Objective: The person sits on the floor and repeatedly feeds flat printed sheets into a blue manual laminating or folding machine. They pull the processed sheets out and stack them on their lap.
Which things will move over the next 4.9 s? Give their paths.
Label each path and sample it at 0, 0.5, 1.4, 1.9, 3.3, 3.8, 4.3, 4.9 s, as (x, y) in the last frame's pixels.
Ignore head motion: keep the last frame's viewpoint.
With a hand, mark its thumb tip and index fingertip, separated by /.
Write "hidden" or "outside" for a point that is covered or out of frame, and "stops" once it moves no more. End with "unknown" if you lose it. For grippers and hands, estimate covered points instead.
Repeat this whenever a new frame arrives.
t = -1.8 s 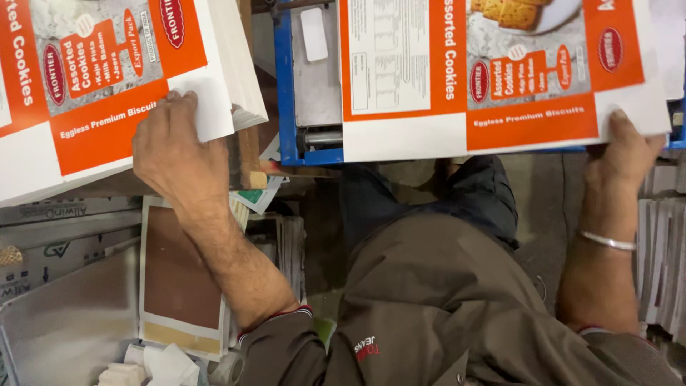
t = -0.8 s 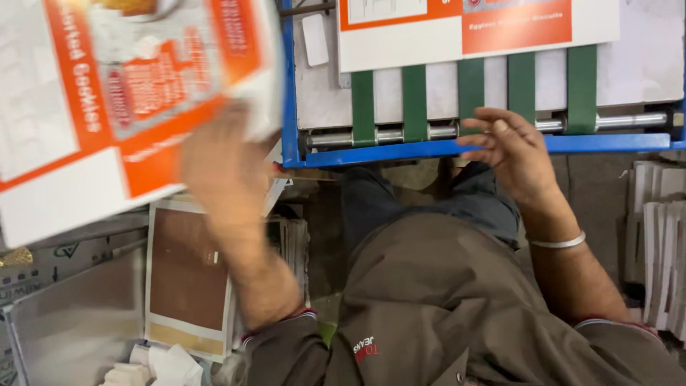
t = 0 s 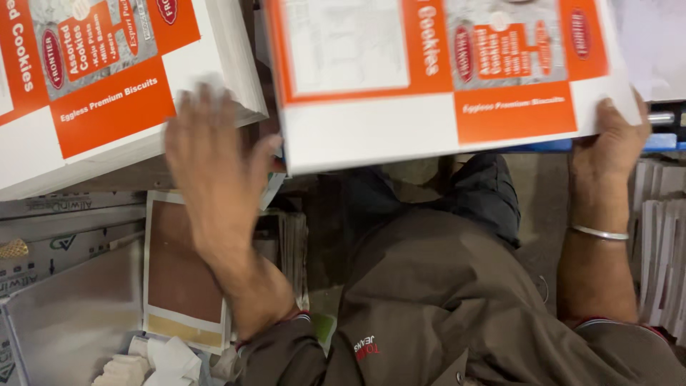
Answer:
orange and white printed cookie box sheet: (450, 59) (500, 83) (494, 44) (482, 25) hidden hidden hidden hidden
orange and white printed cookie box sheet: (80, 64) (94, 63) (87, 53) (84, 57) (516, 43) (491, 56) (487, 25) outside
orange and white printed cookie box sheet: hidden hidden hidden hidden (71, 51) (68, 44) (72, 35) (73, 1)
left hand: (277, 140)/(228, 95) (219, 118)/(198, 93) (227, 108)/(204, 86) (183, 118)/(172, 91) (204, 110)/(177, 85) (198, 112)/(173, 90) (197, 118)/(177, 97) (194, 115)/(176, 88)
right hand: (605, 100)/(619, 73) (629, 174)/(644, 149) (580, 105)/(566, 101) (553, 125)/(540, 120) (627, 104)/(654, 75) (609, 139)/(632, 112) (570, 90)/(562, 81) (506, 137)/(494, 132)

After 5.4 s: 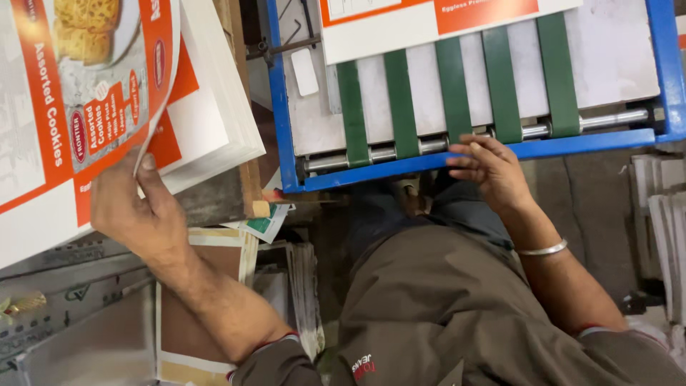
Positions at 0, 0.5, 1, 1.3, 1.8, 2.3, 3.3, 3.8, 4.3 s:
orange and white printed cookie box sheet: (59, 107) (260, 127) (479, 61) (473, 81) (461, 58) (452, 33) hidden hidden hidden
orange and white printed cookie box sheet: (182, 107) (182, 107) (182, 107) (98, 132) (96, 97) (99, 85) (404, 60) (468, 68) (463, 61)
left hand: (157, 164)/(146, 152) (403, 202)/(384, 161) (216, 167)/(191, 145) (209, 165)/(195, 150) (195, 169)/(180, 154) (196, 176)/(174, 159) (246, 168)/(207, 137) (202, 158)/(191, 134) (199, 159)/(186, 139)
right hand: (475, 144)/(461, 137) (456, 127)/(450, 103) (603, 106)/(623, 79) (599, 149)/(617, 119) (549, 98)/(541, 93) (511, 127)/(498, 123) (553, 88)/(570, 61) (585, 145)/(606, 123) (570, 102)/(581, 88)

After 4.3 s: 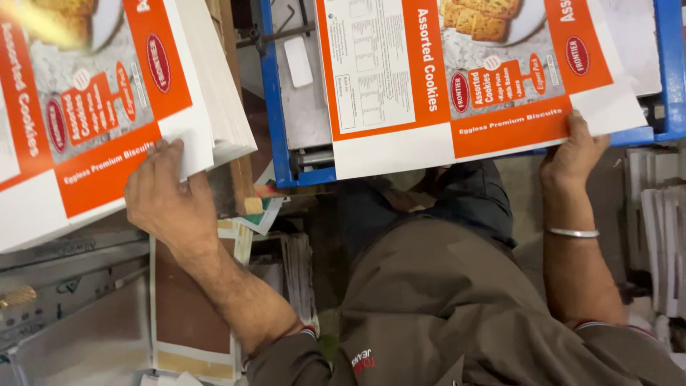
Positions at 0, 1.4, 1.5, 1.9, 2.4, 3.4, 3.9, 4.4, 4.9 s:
orange and white printed cookie box sheet: (466, 64) (501, 27) (501, 27) hidden hidden hidden hidden hidden hidden
orange and white printed cookie box sheet: (75, 96) (167, 122) (234, 142) (439, 68) (466, 85) (452, 42) (452, 42) (452, 42) hidden
orange and white printed cookie box sheet: hidden hidden (23, 178) (23, 178) (65, 168) (79, 125) (107, 139) (332, 109) (498, 51)
orange and white printed cookie box sheet: hidden hidden hidden hidden hidden hidden hidden (75, 145) (92, 136)
left hand: (191, 165)/(177, 145) (322, 177)/(313, 143) (413, 187)/(400, 147) (270, 152)/(217, 113) (226, 164)/(204, 142) (177, 192)/(158, 169) (248, 187)/(222, 156) (331, 208)/(297, 170) (211, 166)/(199, 143)
right hand: (574, 109)/(586, 94) (420, 170)/(396, 155) (414, 158)/(392, 142) (601, 90)/(611, 58) (611, 153)/(631, 124) (556, 124)/(546, 119) (463, 139)/(441, 123) (532, 100)/(540, 71) (621, 120)/(644, 94)

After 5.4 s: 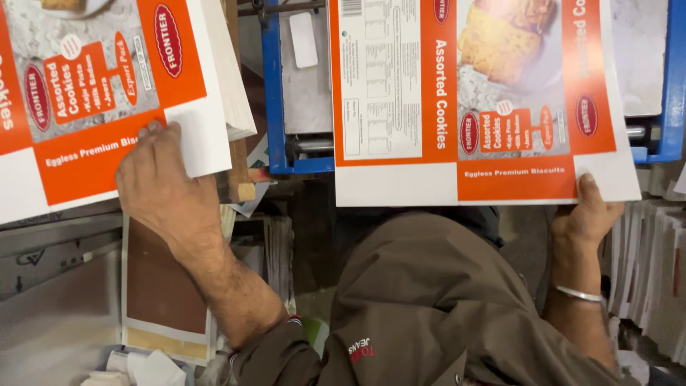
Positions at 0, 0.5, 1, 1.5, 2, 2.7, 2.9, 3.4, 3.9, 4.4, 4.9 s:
orange and white printed cookie box sheet: (472, 80) (471, 56) (466, 40) (466, 40) hidden hidden hidden hidden hidden hidden hidden
orange and white printed cookie box sheet: (80, 86) (72, 80) (44, 84) (287, 112) (501, 51) (471, 91) (482, 80) (478, 55) (501, 52) (501, 52) hidden
orange and white printed cookie box sheet: hidden hidden hidden outside outside (66, 92) (60, 79) (52, 64) (14, 83) (214, 186) (484, 40)
left hand: (192, 145)/(173, 132) (203, 136)/(173, 129) (157, 159)/(137, 128) (380, 184)/(354, 121) (214, 125)/(177, 99) (185, 127)/(164, 109) (191, 132)/(168, 114) (194, 127)/(162, 114) (138, 128)/(122, 89) (387, 189)/(358, 127) (216, 117)/(172, 88)
right hand: (585, 176)/(604, 151) (558, 125)/(557, 117) (497, 143)/(483, 134) (497, 114)/(494, 85) (621, 127)/(640, 100) (588, 185)/(607, 166) (593, 169)/(613, 146) (545, 138)/(533, 134) (502, 138)/(486, 126) (481, 114)/(475, 83) (636, 109)/(642, 87)

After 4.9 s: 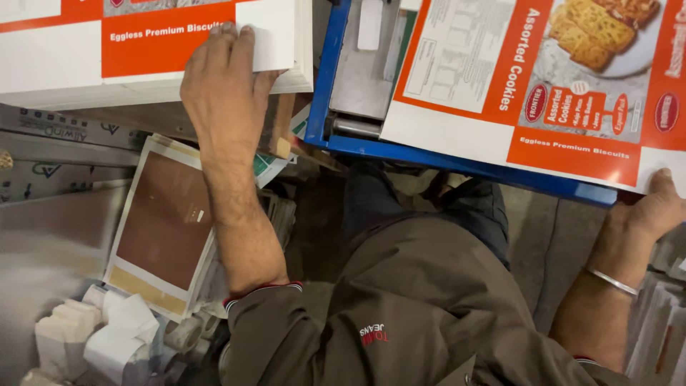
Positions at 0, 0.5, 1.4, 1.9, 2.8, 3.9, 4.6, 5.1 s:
orange and white printed cookie box sheet: (541, 64) (524, 102) (557, 60) (679, 6) (679, 6) hidden hidden hidden
orange and white printed cookie box sheet: (118, 27) (146, 0) outside outside (469, 63) (572, 44) (623, 4) (623, 4)
orange and white printed cookie box sheet: hidden hidden hidden outside outside outside outside (307, 36)
left hand: (275, 72)/(246, 31) (251, 72)/(234, 48) (256, 76)/(234, 51) (178, 15)/(176, 20) (366, 129)/(340, 69) (271, 58)/(249, 34) (239, 78)/(237, 43) (469, 167)/(467, 109)
right hand: (660, 170)/(668, 151) (605, 232)/(625, 210) (585, 177)/(575, 175) (542, 169)/(532, 159) (611, 133)/(628, 103) (622, 179)/(644, 159) (551, 161)/(542, 153) (469, 137)/(459, 110)

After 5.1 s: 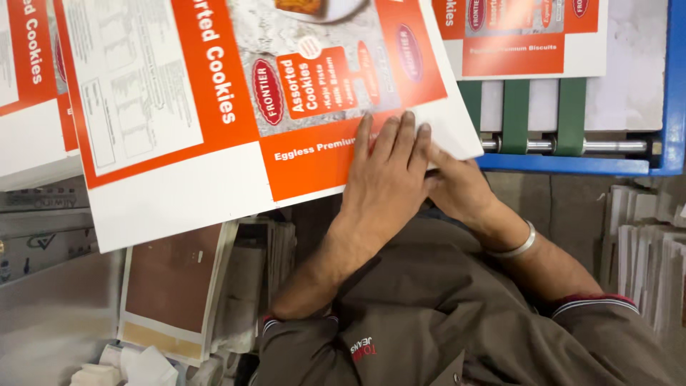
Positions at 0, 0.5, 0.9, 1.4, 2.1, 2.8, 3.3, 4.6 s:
orange and white printed cookie box sheet: (252, 86) (466, 60) (493, 72) (476, 98) (467, 63) (541, 31) hidden hidden
orange and white printed cookie box sheet: (32, 70) (32, 70) (97, 61) (102, 38) (95, 34) (280, 85) (484, 58) (497, 55)
orange and white printed cookie box sheet: hidden hidden hidden hidden hidden (22, 86) (22, 86) (116, 0)
left hand: (433, 175)/(418, 123) (246, 106)/(206, 75) (229, 107)/(210, 88) (215, 111)/(202, 93) (217, 125)/(198, 98) (440, 165)/(433, 109) (230, 101)/(199, 65) (189, 78)/(175, 57)
right hand: (430, 145)/(416, 119) (593, 117)/(617, 93) (602, 155)/(623, 131) (586, 190)/(604, 168) (533, 147)/(523, 142) (465, 120)/(454, 91) (614, 117)/(638, 89) (606, 147)/(618, 126)

